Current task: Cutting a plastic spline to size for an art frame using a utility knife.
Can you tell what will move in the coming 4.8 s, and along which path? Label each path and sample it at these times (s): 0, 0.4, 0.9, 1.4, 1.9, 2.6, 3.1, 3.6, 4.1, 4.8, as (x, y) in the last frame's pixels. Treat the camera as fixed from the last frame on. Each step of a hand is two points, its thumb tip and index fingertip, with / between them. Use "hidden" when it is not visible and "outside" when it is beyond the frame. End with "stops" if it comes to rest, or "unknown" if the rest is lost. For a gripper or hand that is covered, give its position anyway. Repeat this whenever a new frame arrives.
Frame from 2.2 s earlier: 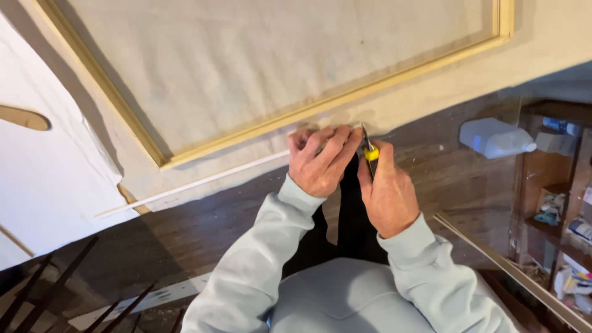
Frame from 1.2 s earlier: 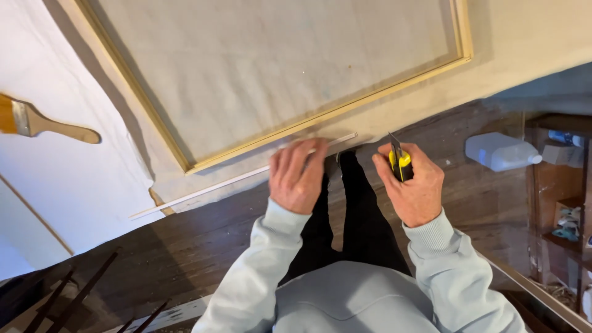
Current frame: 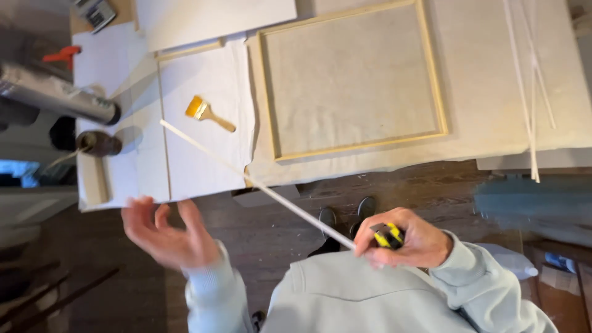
yellow and black utility knife: (388, 236) (365, 242) (390, 276) (371, 289) (367, 300) (390, 283) (391, 278) (402, 270) (438, 227) (425, 160)
long white plastic spline: (270, 192) (261, 230) (308, 245) (305, 242) (306, 242) (304, 244) (286, 250) (281, 251) (326, 183) (341, 124)
left hand: (201, 198)/(173, 194) (351, 268)/(347, 265) (339, 270)/(340, 264) (344, 277)/(345, 275) (347, 287)/(345, 287) (351, 292)/(351, 292) (358, 296)/(358, 293) (386, 288)/(386, 289) (426, 212)/(433, 200) (386, 123)/(389, 124)
right hand: (368, 257)/(360, 257) (354, 262)/(342, 264) (368, 280)/(365, 266) (350, 288)/(358, 278) (349, 292)/(360, 284) (347, 294)/(362, 285) (353, 293)/(365, 286) (376, 293)/(383, 280) (412, 222)/(419, 212) (421, 162)/(423, 153)

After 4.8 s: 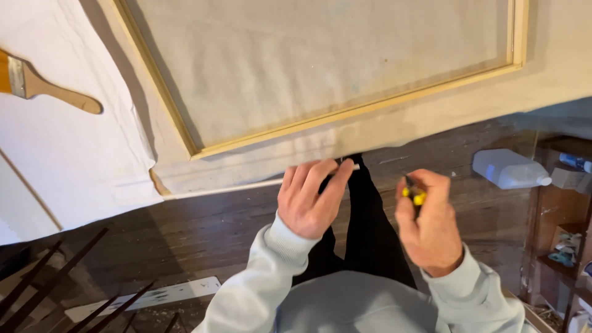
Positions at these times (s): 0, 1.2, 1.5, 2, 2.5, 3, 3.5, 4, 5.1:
yellow and black utility knife: (414, 195) (377, 152) (376, 151) (373, 150) (373, 151) (370, 150) (368, 152) (372, 146) (367, 145)
long white plastic spline: (262, 183) (251, 137) (252, 136) (252, 136) (251, 135) (249, 133) stops
left hand: (343, 171)/(350, 169) (353, 121)/(362, 117) (355, 123)/(364, 118) (356, 124)/(364, 118) (355, 124)/(365, 115) (352, 124)/(363, 118) (352, 124)/(361, 117) (345, 120)/(358, 112) (342, 123)/(360, 116)
right hand: (407, 201)/(411, 180) (368, 152)/(372, 126) (368, 152)/(370, 126) (367, 150)/(368, 123) (367, 150)/(369, 124) (365, 148)/(367, 122) (363, 149)/(364, 121) (365, 145)/(375, 120) (359, 144)/(363, 121)

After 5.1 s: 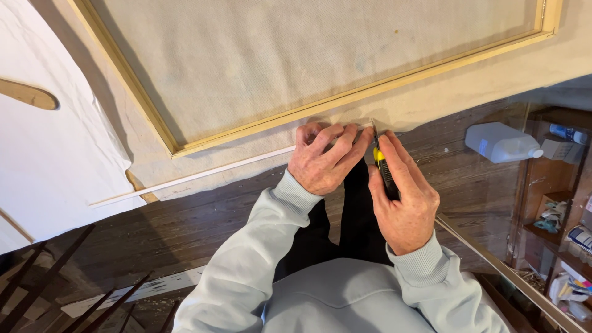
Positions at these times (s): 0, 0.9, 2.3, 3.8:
right hand: (372, 164)/(377, 139) (373, 164)/(377, 137) (374, 161)/(380, 131) (375, 161)/(390, 137)

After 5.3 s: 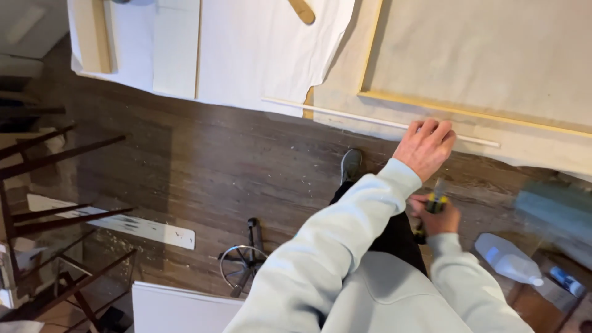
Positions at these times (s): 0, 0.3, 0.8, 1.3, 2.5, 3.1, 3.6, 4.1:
yellow and black utility knife: (433, 207) (515, 203) (526, 155) (530, 178) (243, 138) (241, 136) stops
long white plastic spline: (380, 121) (388, 132) (394, 120) (398, 131) hidden hidden hidden hidden
left hand: (444, 138)/(449, 132) (458, 138)/(463, 133) (466, 139)/(478, 127) (431, 147)/(448, 130) (216, 111)/(222, 103) (220, 114)/(232, 103) (229, 116)/(235, 103) (234, 120)/(235, 103)
right hand: (417, 202)/(425, 198) (489, 185)/(497, 190) (512, 147)/(516, 137) (504, 162)/(519, 156) (239, 133)/(250, 113) (239, 127)/(248, 110) (236, 125)/(245, 109) (237, 126)/(244, 107)

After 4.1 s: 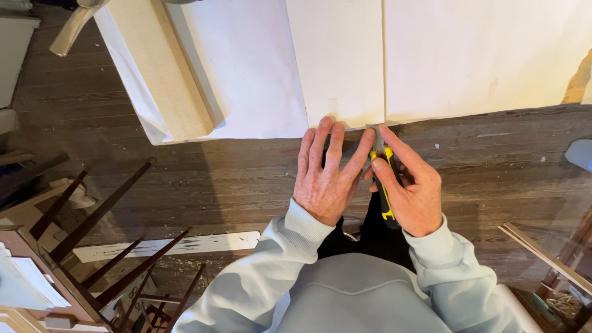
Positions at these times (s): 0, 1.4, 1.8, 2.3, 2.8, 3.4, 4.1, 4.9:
yellow and black utility knife: (384, 176) (397, 169) (498, 193) outside outside outside outside outside
small piece of white tape: hidden (361, 136) (484, 139) outside outside (588, 93) (584, 94) hidden
left hand: (361, 153)/(374, 130) (371, 165)/(366, 135) (376, 174)/(357, 147) (542, 150)/(574, 118) (552, 135)/(581, 105) (550, 135)/(584, 101) (551, 134)/(585, 99) (553, 132)/(585, 95)
right hand: (374, 162)/(380, 131) (384, 172)/(386, 139) (495, 180)/(514, 144) outside outside (590, 132)/outside (587, 132)/outside (578, 135)/outside

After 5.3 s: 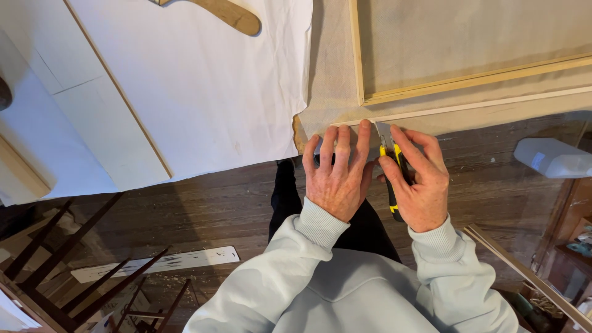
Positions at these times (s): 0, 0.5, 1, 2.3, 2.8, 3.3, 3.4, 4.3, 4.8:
yellow and black utility knife: (391, 168) (394, 170) (411, 179) (208, 176) (211, 170) (207, 168) (207, 169) (203, 166) (201, 171)
left hand: (367, 152)/(367, 121) (362, 145)/(370, 122) (363, 157)/(370, 125) (193, 168)/(189, 140) (199, 168)/(192, 135) (198, 169)/(188, 137) (198, 169)/(187, 137) (193, 167)/(184, 139) (199, 171)/(188, 144)
right hand: (379, 157)/(391, 128) (382, 158)/(391, 129) (406, 167)/(426, 137) (206, 166)/(208, 141) (208, 162)/(210, 136) (204, 162)/(202, 137) (203, 162)/(202, 137) (197, 170)/(192, 144) (195, 174)/(188, 150)

